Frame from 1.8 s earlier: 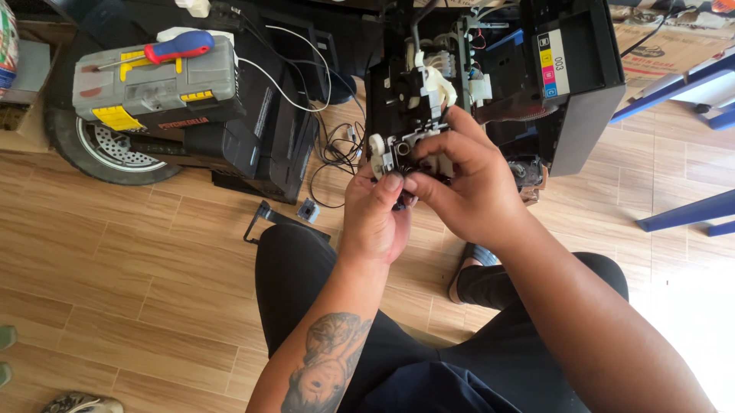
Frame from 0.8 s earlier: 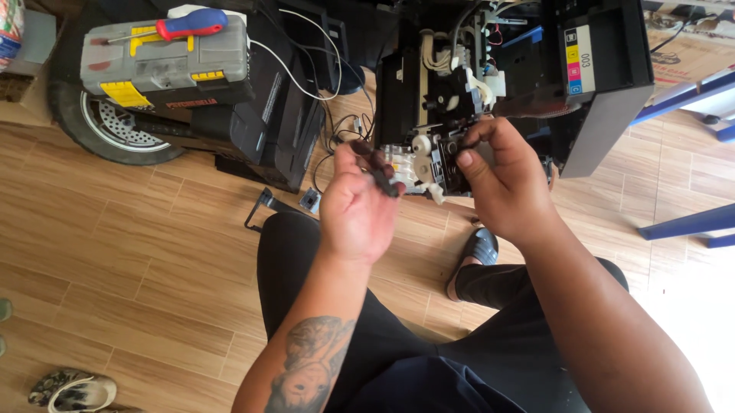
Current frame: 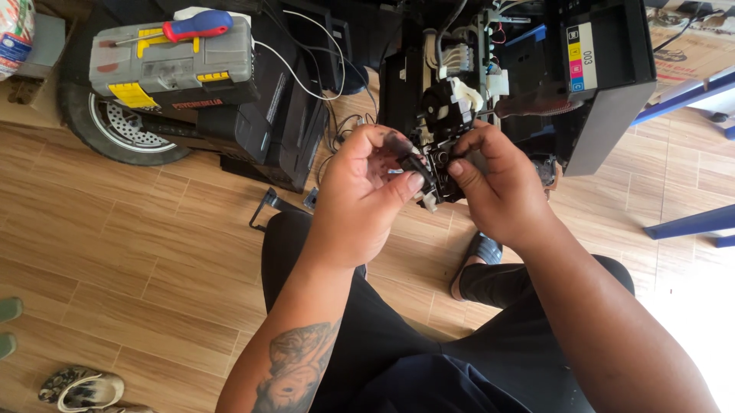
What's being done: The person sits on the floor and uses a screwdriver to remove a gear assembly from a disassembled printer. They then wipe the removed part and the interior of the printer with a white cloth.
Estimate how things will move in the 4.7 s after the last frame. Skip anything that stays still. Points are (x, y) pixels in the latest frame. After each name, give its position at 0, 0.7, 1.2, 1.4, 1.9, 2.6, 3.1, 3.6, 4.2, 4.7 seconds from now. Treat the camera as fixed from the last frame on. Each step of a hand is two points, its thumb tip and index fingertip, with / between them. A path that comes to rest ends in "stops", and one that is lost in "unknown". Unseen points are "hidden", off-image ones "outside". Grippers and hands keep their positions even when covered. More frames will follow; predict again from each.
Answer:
black printer gear assembly with white gears and hose: (442, 140) (439, 138) (432, 138) (429, 138) (432, 143) (424, 142) (417, 143) (414, 146) (406, 146) (407, 146)
left hand: (422, 178)/(408, 150) (446, 150)/(438, 123) (389, 136)/(394, 122) (396, 164)/(412, 149) (409, 183)/(427, 159) (416, 186)/(424, 156) (399, 200)/(414, 165) (389, 190)/(406, 156) (384, 199)/(403, 163) (374, 194)/(401, 161)
right hand: (451, 166)/(458, 154) (440, 162)/(444, 154) (444, 161)/(450, 153) (443, 163)/(449, 154) (448, 164)/(453, 155) (444, 161)/(450, 153) (436, 164)/(443, 155) (426, 168)/(434, 161) (426, 167)/(430, 160) (425, 175)/(429, 167)

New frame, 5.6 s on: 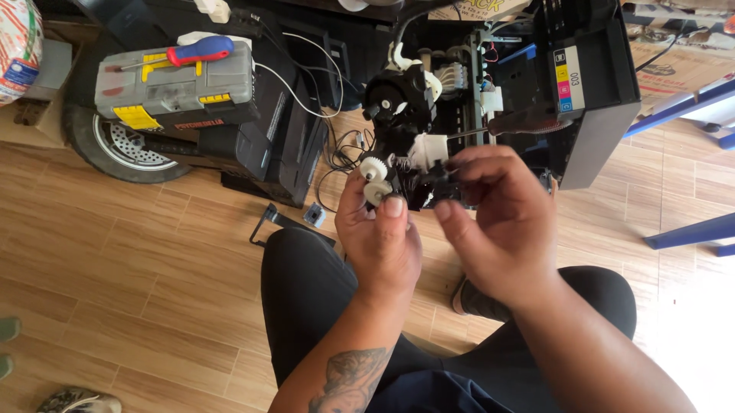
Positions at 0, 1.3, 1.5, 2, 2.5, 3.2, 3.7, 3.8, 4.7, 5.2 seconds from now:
black printer gear assembly with white gears and hose: (399, 143) (425, 146) (425, 144) (422, 141) (423, 142) (428, 143) (428, 139) (428, 139) (435, 137) (435, 128)
left hand: (392, 204)/(387, 166) (420, 204)/(416, 173) (417, 204)/(413, 171) (412, 201)/(409, 162) (425, 204)/(419, 176) (429, 207)/(418, 178) (426, 204)/(416, 165) (426, 204)/(414, 165) (433, 202)/(425, 169) (437, 196)/(422, 156)
right hand: (439, 206)/(462, 176) (443, 212)/(456, 177) (442, 206)/(467, 176) (450, 198)/(475, 163) (464, 191)/(483, 151) (461, 193)/(483, 154) (459, 194)/(484, 154) (459, 194)/(483, 154) (451, 192)/(478, 155) (455, 186)/(482, 144)

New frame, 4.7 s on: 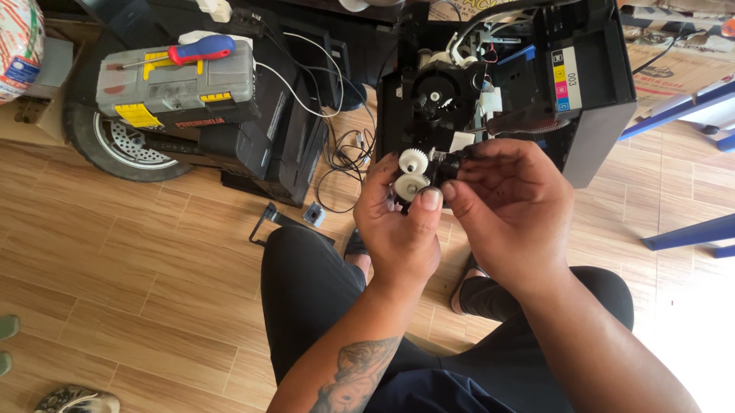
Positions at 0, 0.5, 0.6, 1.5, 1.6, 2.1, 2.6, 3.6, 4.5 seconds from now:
black printer gear assembly with white gears and hose: (433, 133) (432, 124) (433, 123) (447, 134) (442, 130) (450, 134) (458, 133) (489, 185) (434, 183)
left hand: (430, 197)/(423, 165) (434, 191)/(420, 152) (438, 188)/(423, 157) (443, 202)/(422, 163) (444, 201)/(423, 164) (449, 204)/(423, 167) (462, 208)/(420, 165) (467, 229)/(462, 204) (406, 206)/(407, 189)
right hand: (448, 188)/(476, 151) (452, 182)/(480, 140) (459, 181)/(483, 132) (459, 187)/(462, 151) (455, 181)/(461, 144) (450, 182)/(459, 148) (459, 179)/(461, 151) (507, 178)/(468, 164) (471, 202)/(456, 191)

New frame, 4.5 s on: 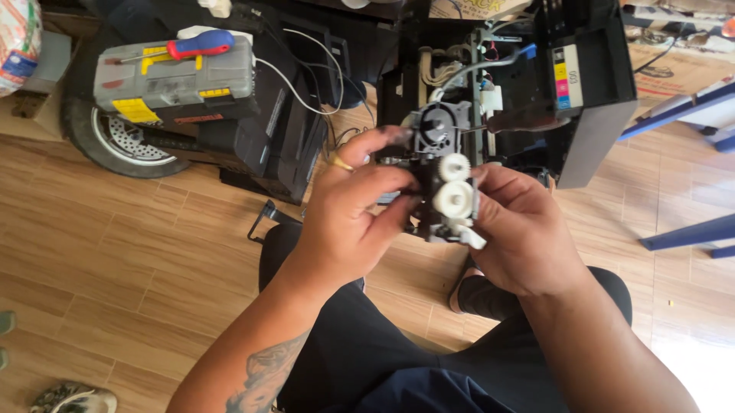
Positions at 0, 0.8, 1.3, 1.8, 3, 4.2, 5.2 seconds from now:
black printer gear assembly with white gears and hose: (439, 178) (441, 127) (404, 134) (395, 144) (388, 157) stops
left hand: (410, 201)/(412, 183) (422, 155)/(425, 135) (391, 146)/(392, 129) (385, 156)/(385, 141) (370, 164)/(375, 153) (380, 166)/(372, 148) (347, 160)/(380, 131)
right hand: (475, 198)/(460, 187) (470, 158)/(466, 151) (423, 142)/(420, 141) (416, 149)/(415, 136) (406, 163)/(403, 154) (412, 161)/(409, 150) (408, 182)/(413, 164)

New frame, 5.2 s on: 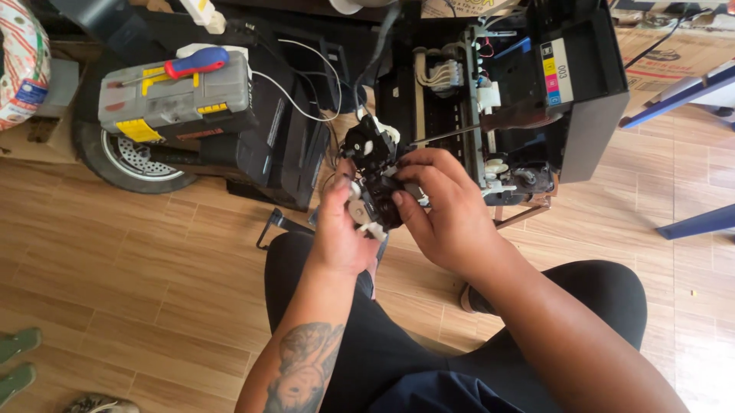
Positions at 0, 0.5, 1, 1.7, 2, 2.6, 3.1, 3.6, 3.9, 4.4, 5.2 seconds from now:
black printer gear assembly with white gears and hose: (374, 172) (363, 172) (364, 173) (366, 174) (365, 169) (364, 161) (366, 157) (362, 155) (362, 160) stops
left hand: (339, 174)/(371, 143) (338, 195)/(345, 138) (341, 197)/(346, 142) (356, 195)/(342, 142) (353, 184)/(344, 142) (354, 175)/(343, 135) (355, 175)/(339, 130) (348, 177)/(348, 135) (344, 195)/(341, 136) (379, 206)/(345, 141) (380, 196)/(358, 153)
right hand: (400, 193)/(404, 175) (400, 195)/(408, 177) (399, 202)/(406, 181) (400, 206)/(409, 180) (403, 189)/(405, 159) (405, 172)/(397, 144) (409, 166)/(399, 150) (406, 180)/(404, 155) (399, 200)/(404, 170) (402, 198)/(405, 170) (399, 205)/(406, 187)

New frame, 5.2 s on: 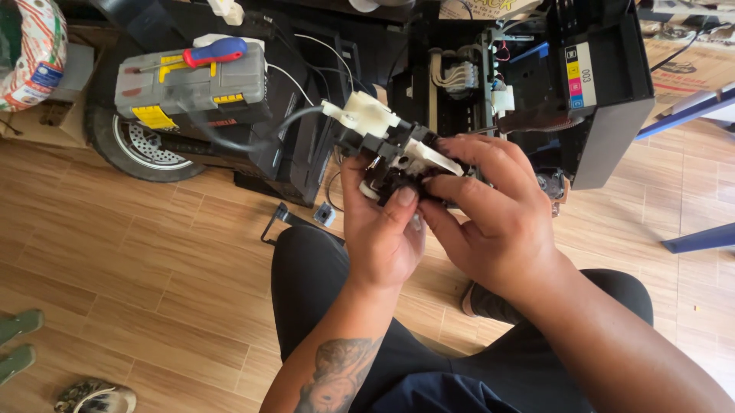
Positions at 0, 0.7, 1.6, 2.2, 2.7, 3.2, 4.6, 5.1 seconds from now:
black printer gear assembly with white gears and hose: (390, 155) (389, 152) (398, 156) (401, 144) (412, 149) (416, 154) stops
left hand: (406, 190)/(384, 147) (409, 189)/(383, 153) (412, 202)/(390, 161) (420, 185)/(397, 161) (424, 183)/(405, 157) (416, 201)/(403, 165) (434, 190)/(423, 157) (431, 181)/(422, 156)
right hand: (424, 201)/(434, 182) (427, 207)/(429, 181) (433, 213)/(439, 189) (438, 206)/(442, 179) (439, 201)/(445, 182) (441, 212)/(449, 193) (449, 202)/(457, 183) (457, 183)/(479, 163)

